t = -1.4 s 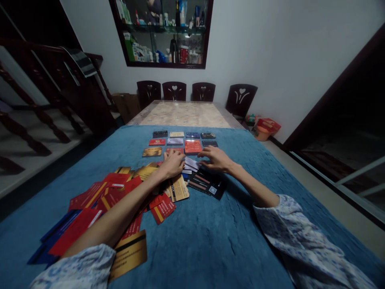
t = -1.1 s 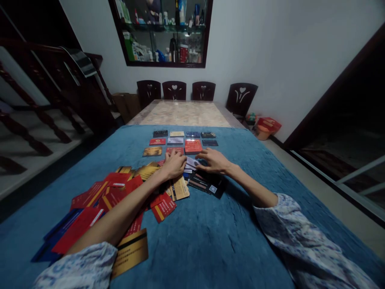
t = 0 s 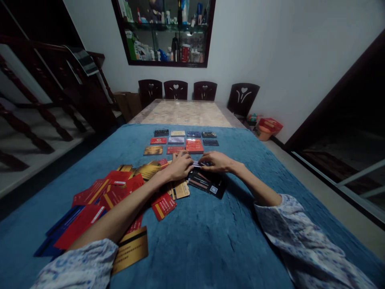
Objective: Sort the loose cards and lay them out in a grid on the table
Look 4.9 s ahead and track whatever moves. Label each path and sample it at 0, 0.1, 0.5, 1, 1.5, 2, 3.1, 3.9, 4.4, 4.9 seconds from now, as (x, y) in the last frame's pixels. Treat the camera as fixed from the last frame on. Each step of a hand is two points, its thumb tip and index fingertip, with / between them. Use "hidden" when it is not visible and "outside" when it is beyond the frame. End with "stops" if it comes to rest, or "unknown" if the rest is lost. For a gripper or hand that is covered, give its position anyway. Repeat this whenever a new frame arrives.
lavender card: (196, 165) (197, 165) (200, 162) (199, 159) (198, 159) (198, 159) (196, 156) (194, 155) (188, 152) (183, 148)
left hand: (193, 166)/(194, 167) (192, 167)/(195, 167) (191, 164)/(195, 167) (188, 159)/(194, 158) (185, 161)/(194, 155) (186, 163)/(192, 154) (188, 163)/(191, 152) (184, 162)/(188, 155) (179, 158)/(183, 152) (174, 152)/(178, 148)
right hand: (201, 168)/(198, 166) (203, 168)/(198, 166) (211, 163)/(204, 165) (209, 157)/(202, 158) (207, 160)/(200, 155) (207, 162)/(198, 154) (205, 162)/(199, 151) (201, 163)/(196, 152) (196, 158)/(192, 150) (190, 154)/(187, 147)

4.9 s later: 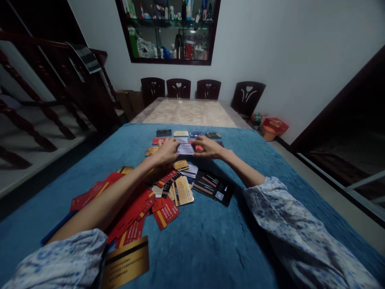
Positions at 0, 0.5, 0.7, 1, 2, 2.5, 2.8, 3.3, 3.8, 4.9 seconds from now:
lavender card: (186, 149) (182, 144) (181, 143) (180, 142) stops
left hand: (177, 154)/(181, 149) (173, 150)/(178, 145) (173, 149)/(177, 143) (171, 147)/(176, 141) (172, 145)/(176, 142) (171, 144)/(175, 143) (171, 145)/(176, 142) (171, 145)/(176, 142) (172, 145)/(179, 141) unknown
right hand: (193, 156)/(191, 148) (189, 150)/(187, 144) (188, 149)/(187, 143) (187, 147)/(186, 142) (186, 145)/(185, 141) (188, 145)/(181, 140) (186, 145)/(182, 141) (186, 145)/(182, 141) (187, 145)/(182, 140) (186, 148)/(185, 152)

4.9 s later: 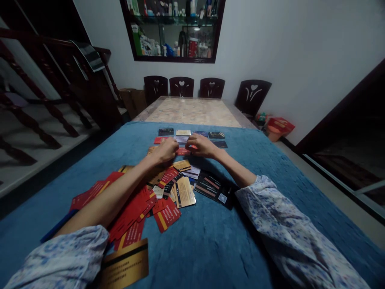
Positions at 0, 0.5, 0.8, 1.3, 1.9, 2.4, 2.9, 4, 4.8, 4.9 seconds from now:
gold card with black stripe: (182, 165) (182, 165) (182, 166) (186, 165) (188, 165) (192, 163) (191, 162) (191, 162) stops
right hand: (189, 148)/(187, 151) (188, 166)/(186, 165) (186, 171)/(184, 170) (188, 170)/(185, 168) (192, 170)/(189, 168) (200, 167)/(196, 166) (199, 165)/(194, 166) (202, 159)/(197, 161) (198, 161)/(190, 155) (198, 160)/(190, 155)

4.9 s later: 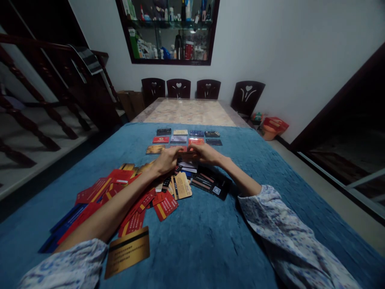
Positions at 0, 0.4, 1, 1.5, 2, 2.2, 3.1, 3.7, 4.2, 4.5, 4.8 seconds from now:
gold card with black stripe: (188, 157) (188, 156) (187, 156) (188, 154) (189, 152) (193, 149) (217, 144) (220, 148) stops
left hand: (176, 156)/(185, 150) (175, 158)/(184, 152) (175, 160)/(184, 152) (179, 160)/(185, 149) (179, 158)/(184, 148) (182, 157)/(188, 147) (207, 150)/(209, 145) (209, 153)/(212, 150) stops
right hand: (194, 158)/(187, 153) (194, 157)/(186, 151) (192, 160)/(184, 152) (193, 157)/(185, 148) (195, 155)/(187, 145) (199, 154)/(192, 144) (221, 150)/(216, 142) (221, 154)/(218, 147) (221, 153)/(219, 150) stops

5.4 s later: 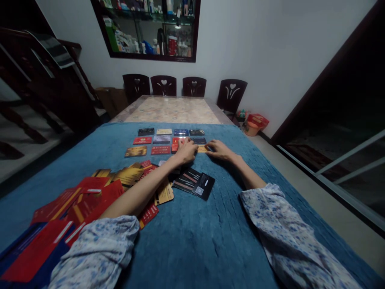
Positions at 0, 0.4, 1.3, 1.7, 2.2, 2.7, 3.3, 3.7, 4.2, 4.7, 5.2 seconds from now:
black card with QR code: (204, 186) (204, 186) (204, 186) (206, 184) (205, 179) (202, 174) (200, 173) (198, 171) (198, 167) stops
left hand: (192, 155)/(198, 153) (192, 159)/(199, 156) (202, 179)/(209, 182) (207, 196)/(204, 188) (205, 195)/(199, 185) (196, 181)/(195, 178) (188, 177)/(192, 175) (185, 171)/(191, 174) (186, 167)/(197, 161) (184, 168)/(195, 158) (184, 167)/(194, 160)
right hand: (205, 153)/(204, 150) (205, 152)/(203, 146) (206, 157)/(200, 155) (208, 174)/(199, 174) (212, 178)/(199, 176) (207, 178)/(200, 172) (205, 179)/(200, 173) (206, 172)/(202, 173) (210, 165)/(205, 165) (211, 165)/(204, 161) (208, 171)/(200, 159)

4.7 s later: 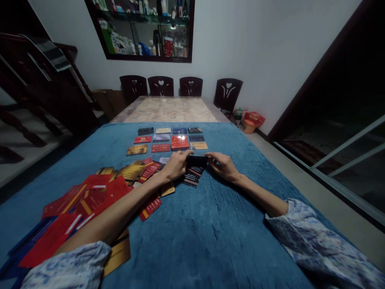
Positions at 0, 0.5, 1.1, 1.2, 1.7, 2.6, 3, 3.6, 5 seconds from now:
black card with QR code: (197, 161) (196, 161) (196, 159) (196, 159) (197, 159) (198, 150) (199, 140) stops
left hand: (184, 163)/(194, 154) (184, 163)/(192, 156) (184, 164)/(192, 154) (185, 165)/(192, 154) (188, 166)/(192, 151) (189, 156)/(192, 148) (190, 145)/(192, 140) (191, 140)/(193, 137) (189, 139)/(193, 140)
right hand: (209, 160)/(203, 157) (206, 166)/(198, 155) (206, 165)/(197, 152) (206, 165)/(197, 152) (204, 166)/(198, 150) (205, 156)/(200, 144) (205, 145)/(200, 138) (205, 141)/(199, 134) (205, 141)/(199, 137)

